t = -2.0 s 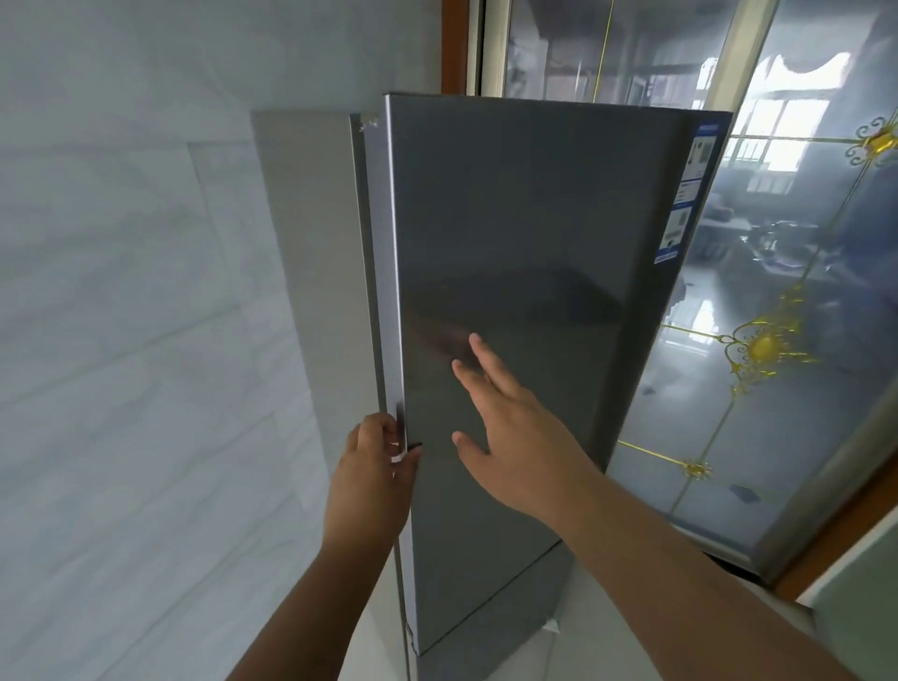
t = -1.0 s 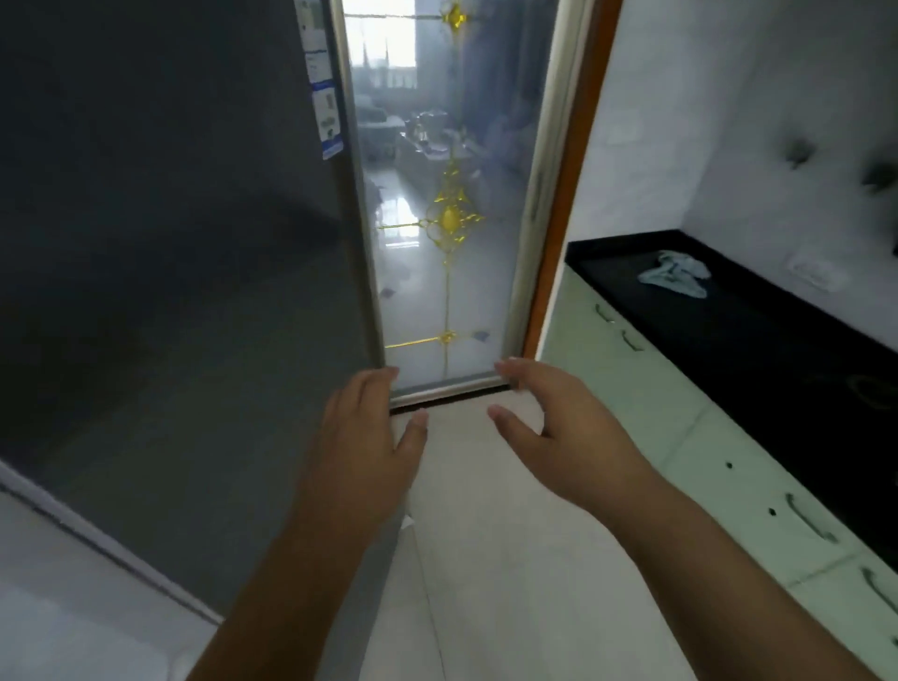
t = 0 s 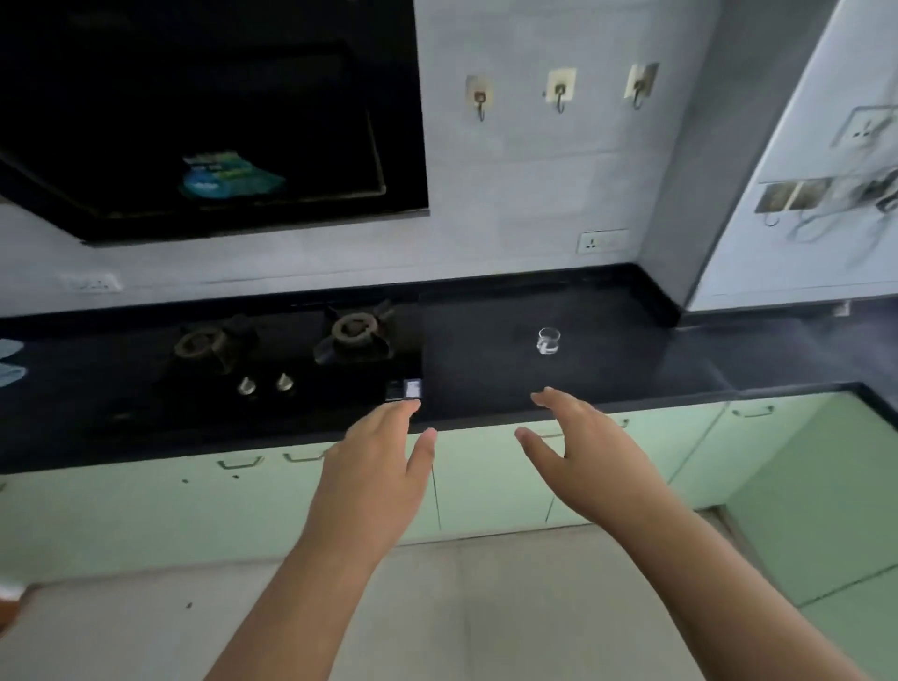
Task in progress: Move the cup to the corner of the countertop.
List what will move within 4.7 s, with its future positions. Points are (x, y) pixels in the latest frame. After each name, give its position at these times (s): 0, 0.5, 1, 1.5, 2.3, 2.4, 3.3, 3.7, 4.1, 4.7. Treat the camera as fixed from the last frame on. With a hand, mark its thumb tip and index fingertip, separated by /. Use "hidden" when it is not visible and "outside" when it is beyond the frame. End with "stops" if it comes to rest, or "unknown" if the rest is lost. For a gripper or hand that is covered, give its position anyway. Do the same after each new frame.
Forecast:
small clear glass cup: (549, 340) (549, 340) (549, 340) (549, 340) (560, 327) (568, 317) (617, 282) (628, 281) (630, 280) (634, 274)
left hand: (427, 426)/(416, 396) (532, 355)/(523, 340) (562, 320)/(553, 310) (555, 342)/(542, 345) (553, 331)/(551, 341) (560, 322)/(557, 331) (607, 286)/(603, 291) (611, 291)/(613, 290) (612, 291)/(614, 289) (617, 281)/(617, 283)
right hand: (522, 426)/(533, 390) (594, 365)/(606, 345) (617, 324)/(626, 313) (603, 332)/(601, 323) (589, 335)/(591, 324) (588, 335)/(590, 319) (610, 295)/(607, 293) (620, 296)/(619, 289) (625, 289)/(634, 283) (632, 287)/(638, 280)

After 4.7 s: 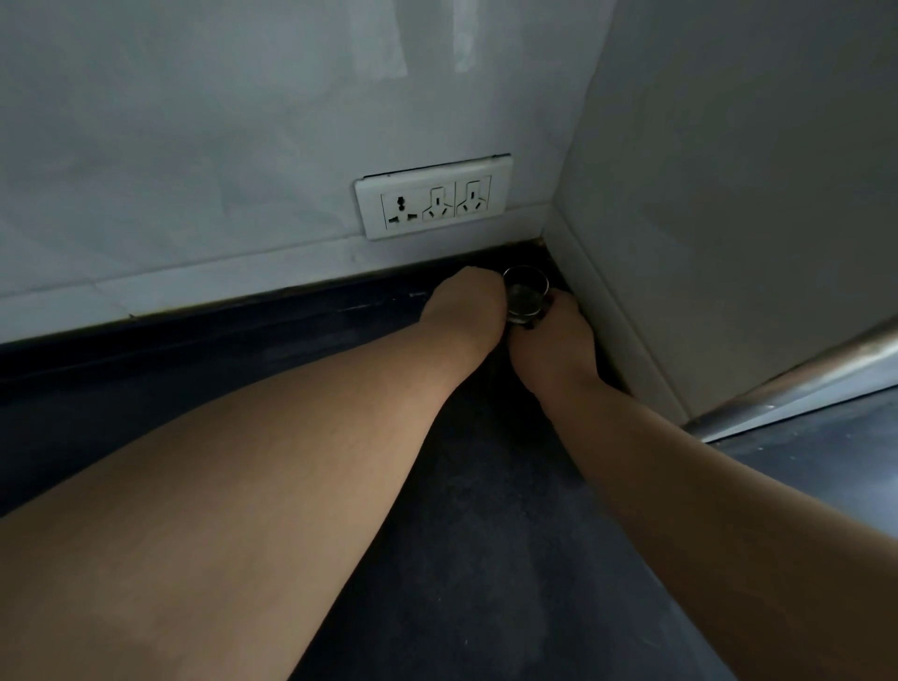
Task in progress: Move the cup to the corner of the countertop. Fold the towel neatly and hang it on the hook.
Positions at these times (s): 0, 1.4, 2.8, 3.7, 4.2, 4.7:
left hand: (484, 305)/(486, 303) outside/(321, 558) unknown
right hand: (522, 326)/(539, 295) outside/(504, 578) unknown

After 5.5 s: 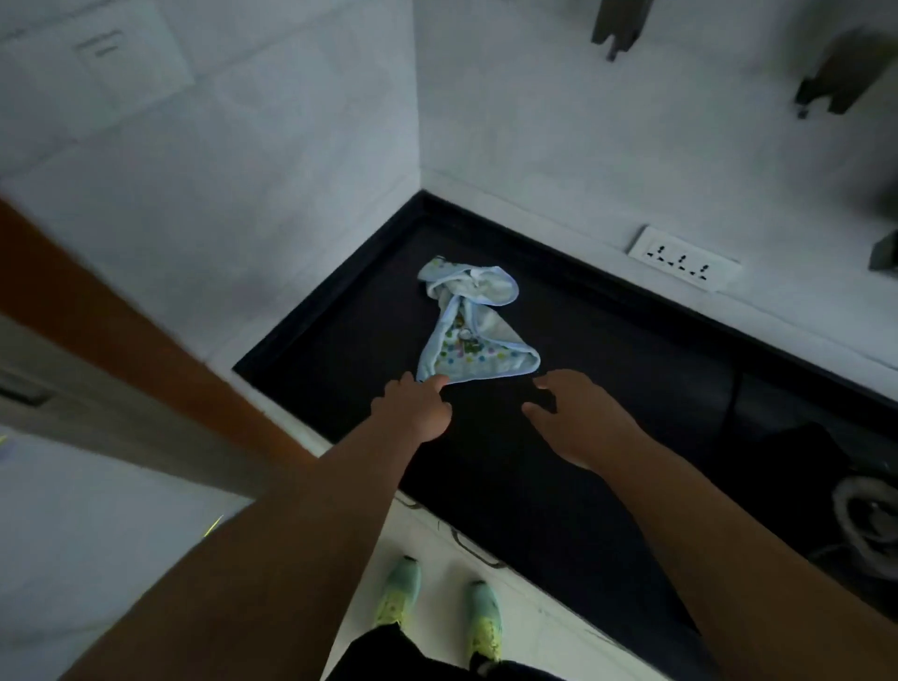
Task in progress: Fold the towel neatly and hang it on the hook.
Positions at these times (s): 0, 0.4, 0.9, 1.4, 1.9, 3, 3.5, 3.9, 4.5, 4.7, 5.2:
light blue polka-dot towel: (470, 323) (474, 325) (481, 310) (542, 380) (576, 362) outside outside hidden hidden hidden hidden
left hand: (449, 403)/(445, 376) (453, 402)/(426, 385) (515, 345)/(530, 336) (494, 360)/(493, 325) (596, 302)/(601, 317) outside unknown
right hand: (524, 403)/(538, 378) (511, 391)/(525, 366) (512, 369)/(510, 360) (598, 327)/(586, 276) (574, 368)/(611, 308) outside unknown

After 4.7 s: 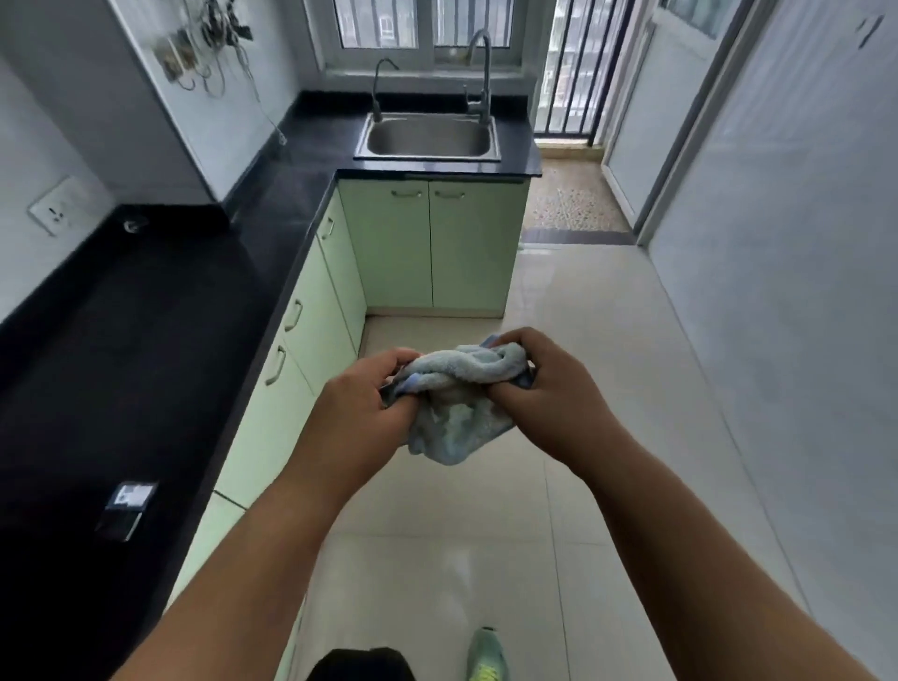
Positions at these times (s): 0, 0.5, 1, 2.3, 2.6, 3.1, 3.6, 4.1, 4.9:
light blue polka-dot towel: (456, 399) (392, 258) (318, 193) (219, 263) (166, 242) (209, 263) (181, 254) (204, 262) (100, 202)
left hand: (414, 390)/(437, 372) (362, 253)/(371, 242) (295, 202)/(298, 193) (155, 295)/(157, 289) (109, 281)/(90, 282) (93, 327)/(108, 326) (136, 307)/(136, 289) (170, 313)/(167, 313) (36, 275)/(33, 252)
right hand: (495, 385)/(488, 357) (413, 244)/(409, 229) (329, 181)/(322, 170) (196, 229)/(182, 234) (149, 187)/(125, 188) (174, 195)/(154, 200) (173, 204)/(169, 206) (178, 209)/(176, 213) (153, 160)/(143, 161)

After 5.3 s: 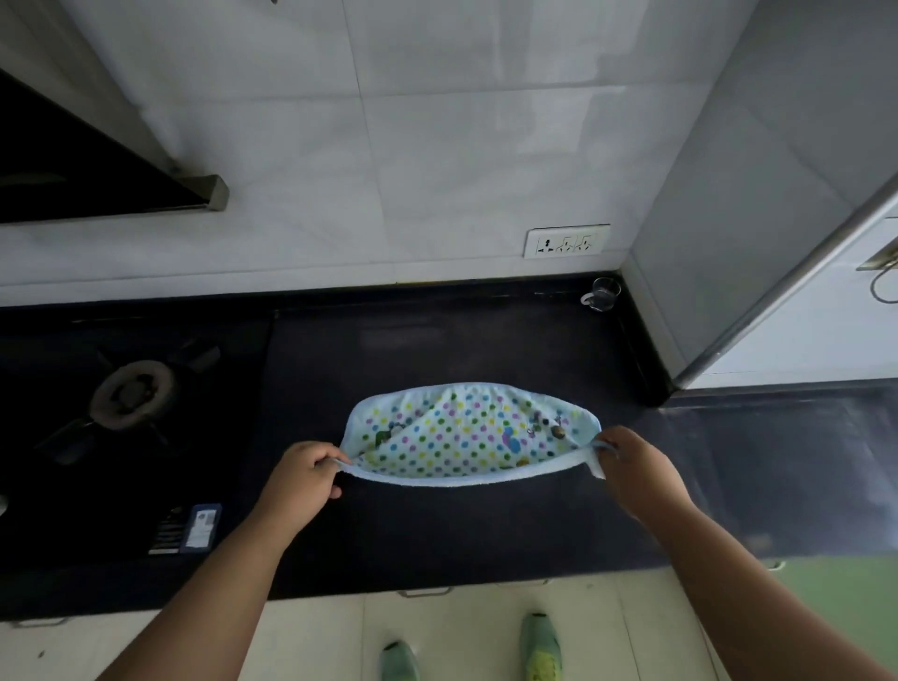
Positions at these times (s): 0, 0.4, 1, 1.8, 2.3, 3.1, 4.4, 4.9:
light blue polka-dot towel: (470, 434) (481, 376) (471, 430) (477, 446) (449, 381) (519, 411) (514, 372) (491, 452)
left hand: (327, 458)/(350, 462) (334, 354)/(357, 352) (400, 479)/(399, 441) (465, 450)/(446, 412) (429, 372)/(413, 340) (510, 412)/(495, 374) (517, 376)/(505, 343) (484, 471)/(471, 432)
right hand: (602, 455)/(591, 449) (617, 347)/(605, 344) (538, 476)/(545, 451) (481, 432)/(502, 392) (448, 367)/(471, 334) (528, 414)/(548, 378) (519, 367)/(536, 337) (491, 449)/(515, 412)

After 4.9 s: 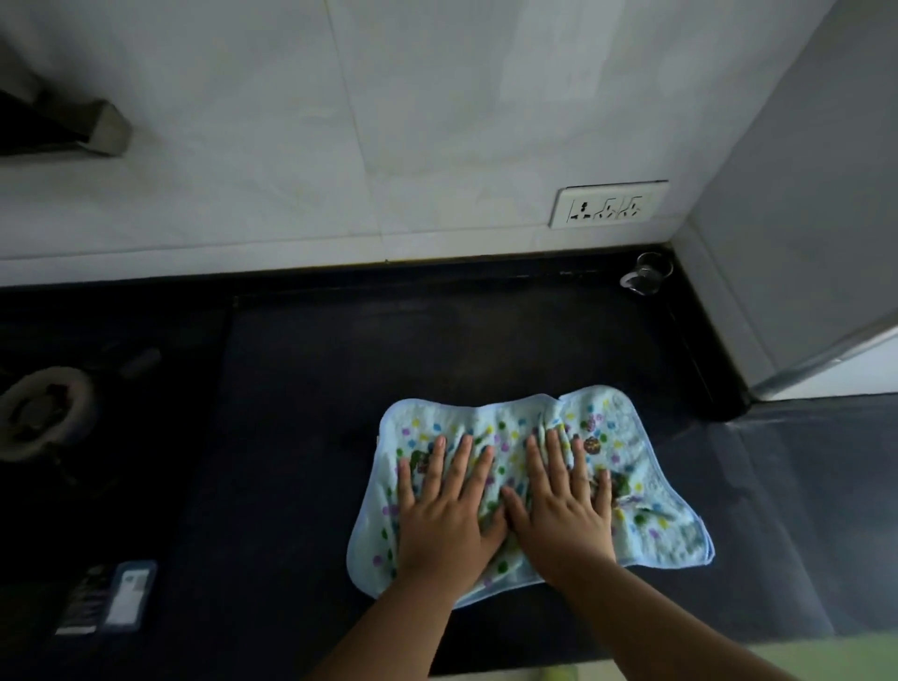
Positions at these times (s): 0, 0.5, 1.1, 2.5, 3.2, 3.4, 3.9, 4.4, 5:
light blue polka-dot towel: (512, 484) (501, 522) (479, 537) (539, 547) (432, 381) (411, 320) (412, 171) (425, 291) (436, 412)
left hand: (504, 510)/(485, 456) (502, 579)/(460, 533) (439, 537)/(423, 552) (222, 410)/(217, 308) unknown
right hand: (512, 482)/(543, 432) (514, 516)/(507, 477) (507, 526)/(518, 507) (755, 301)/outside outside outside unknown

